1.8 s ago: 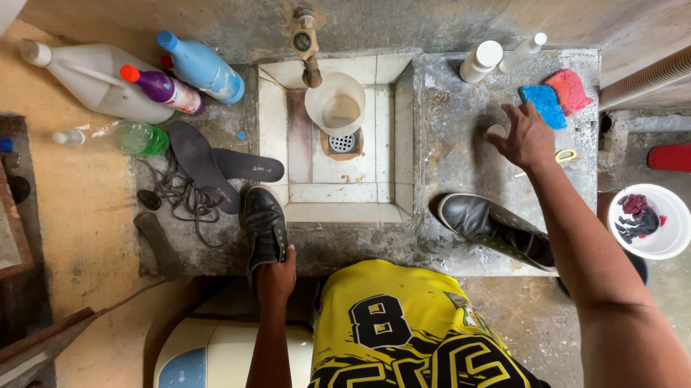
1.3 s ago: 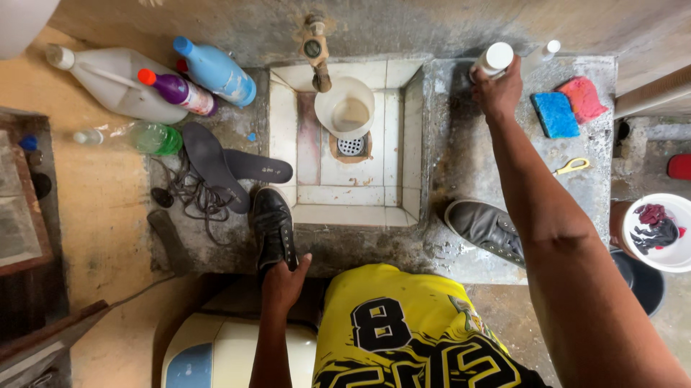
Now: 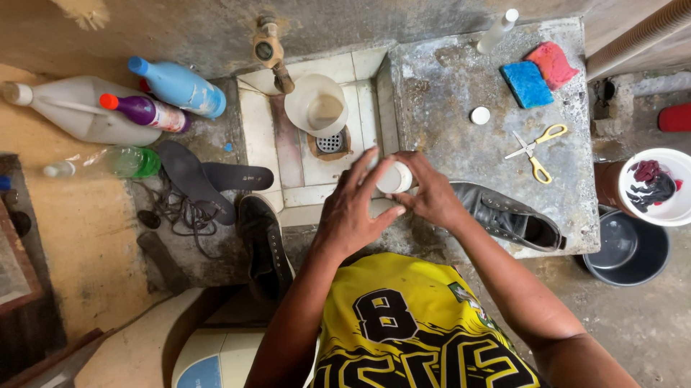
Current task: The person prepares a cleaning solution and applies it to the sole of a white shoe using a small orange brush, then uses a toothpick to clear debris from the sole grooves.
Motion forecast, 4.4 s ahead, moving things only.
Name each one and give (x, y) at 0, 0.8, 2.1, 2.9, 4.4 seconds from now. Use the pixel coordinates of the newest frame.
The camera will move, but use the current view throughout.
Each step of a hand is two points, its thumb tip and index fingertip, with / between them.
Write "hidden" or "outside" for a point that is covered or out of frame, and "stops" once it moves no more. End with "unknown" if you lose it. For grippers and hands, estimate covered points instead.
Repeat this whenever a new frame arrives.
white plastic powder bottle: (393, 181) (384, 189) (443, 113) (440, 111) (450, 106)
white screw cap: (391, 177) (384, 186) (315, 204) stops
left hand: (398, 207)/(382, 159) (391, 210)/(372, 167) (330, 205)/(309, 193) (331, 209)/(310, 197) (330, 203)/(309, 192)
right hand: (390, 198)/(392, 156) (387, 205)/(386, 165) (448, 127)/(439, 92) (450, 123)/(438, 91) (444, 122)/(447, 85)

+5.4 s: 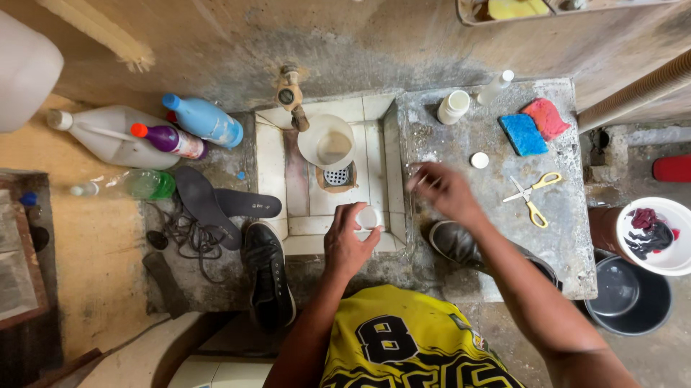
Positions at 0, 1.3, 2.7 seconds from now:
white screw cap: (366, 219) (479, 199) (478, 199)
black sneaker with white sole: (268, 276) (267, 270) (307, 282)
left hand: (378, 229)/(364, 204) (291, 308)/(282, 311) (283, 301)/(298, 283)
right hand: (416, 184)/(416, 164) (467, 218)/(478, 205) (415, 267)/(415, 253)

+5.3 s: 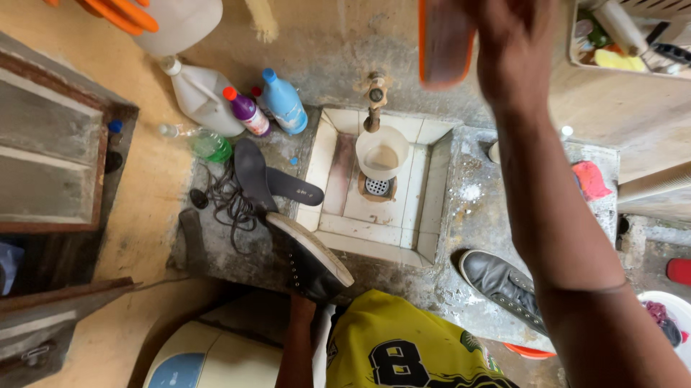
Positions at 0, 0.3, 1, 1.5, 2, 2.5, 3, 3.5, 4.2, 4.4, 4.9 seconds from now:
black sneaker with white sole: (309, 259) (311, 261) (310, 265) (309, 261) (312, 264) (311, 262) (312, 263) (312, 267) (330, 267) (334, 269) (327, 272)
small orange scrub brush: hidden (411, 157) (397, 111) (379, 156) (387, 172) (419, 223) (507, 198) (501, 201) (401, 172) (379, 196) (334, 241)
left hand: (315, 285)/(311, 272) (315, 285)/(310, 272) (314, 287)/(309, 275) (315, 286)/(309, 274) (317, 283)/(310, 273) (316, 285)/(309, 275) (318, 285)/(310, 276) (318, 285)/(310, 277) (334, 287)/(327, 278) (340, 286)/(333, 276) (345, 276)/(337, 266)

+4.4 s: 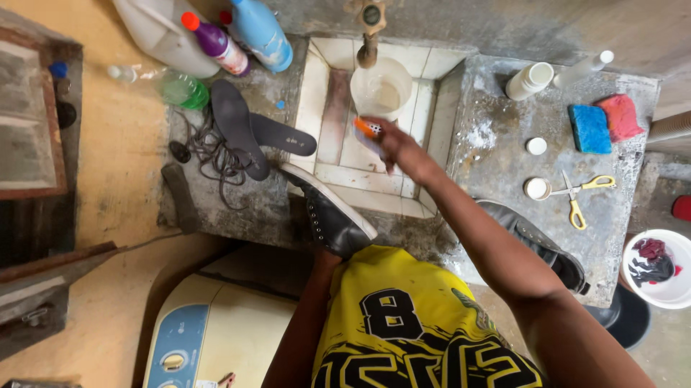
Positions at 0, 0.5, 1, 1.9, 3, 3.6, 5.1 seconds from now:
black sneaker with white sole: (330, 213) (323, 217) (324, 217) (339, 213) (342, 218) (336, 213) (347, 212)
small orange scrub brush: (369, 130) (324, 185) (328, 191) (363, 197) (337, 178) (343, 181) (386, 100)
left hand: (337, 230)/(330, 220) (342, 220)/(333, 210) (345, 218)/(336, 207) (361, 229)/(358, 215) (360, 218)/(351, 197) (347, 208)/(345, 192) (367, 214)/(355, 195)
right hand: (380, 138)/(366, 118) (331, 210)/(324, 183) (332, 215)/(323, 188) (372, 205)/(364, 182) (338, 199)/(335, 171) (341, 200)/(335, 172) (395, 96)/(379, 98)

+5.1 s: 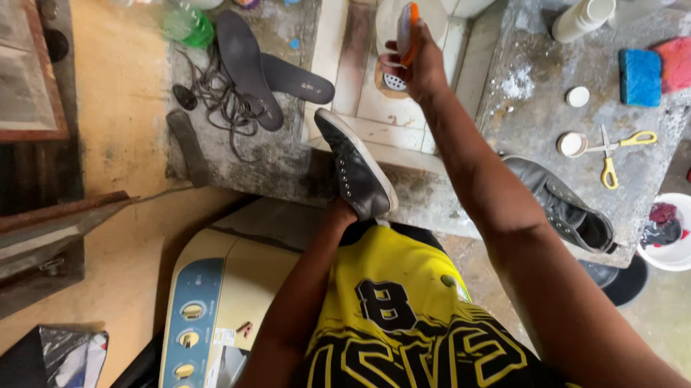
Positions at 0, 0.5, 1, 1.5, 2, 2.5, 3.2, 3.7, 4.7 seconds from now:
small orange scrub brush: (408, 33) (389, 114) (344, 117) (351, 122) (360, 137) (343, 120) (368, 155) (401, 106) (380, 116)
left hand: (379, 171)/(367, 148) (381, 174)/(367, 153) (362, 169)/(359, 150) (337, 162)/(351, 149) (337, 161)/(343, 157) (359, 165)/(360, 147) (379, 177)/(362, 154) (367, 177)/(364, 158) (360, 181)/(363, 152)
right hand: (420, 28)/(400, 30) (390, 124)/(391, 94) (342, 139)/(334, 108) (345, 145)/(338, 116) (351, 149)/(346, 122) (342, 140)/(335, 112) (366, 173)/(362, 143) (409, 106)/(399, 93) (387, 121)/(386, 112)

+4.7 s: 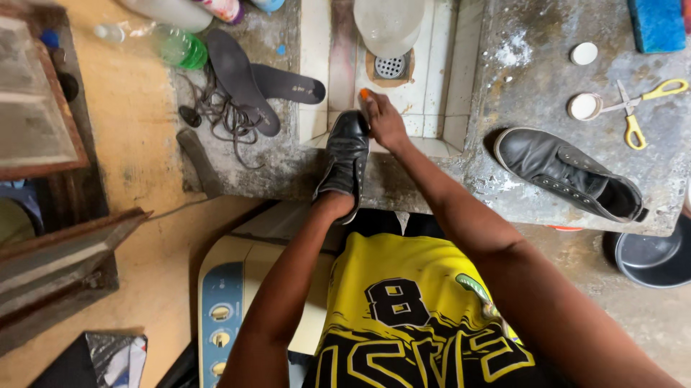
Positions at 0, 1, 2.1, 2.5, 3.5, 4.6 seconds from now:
black sneaker with white sole: (344, 164) (340, 163) (337, 165) (342, 171) (341, 198) (330, 184)
small orange scrub brush: (366, 101) (391, 129) (364, 111) (379, 130) (380, 138) (395, 137)
left hand: (351, 169)/(351, 139) (345, 167)/(355, 149) (338, 178)/(343, 157) (365, 165)/(371, 141) (357, 199)/(355, 181) (350, 195)/(348, 181)
right hand: (371, 105)/(373, 97) (397, 127)/(391, 113) (372, 106)/(358, 100) (381, 124)/(374, 121) (379, 149)/(367, 131) (397, 141)/(393, 124)

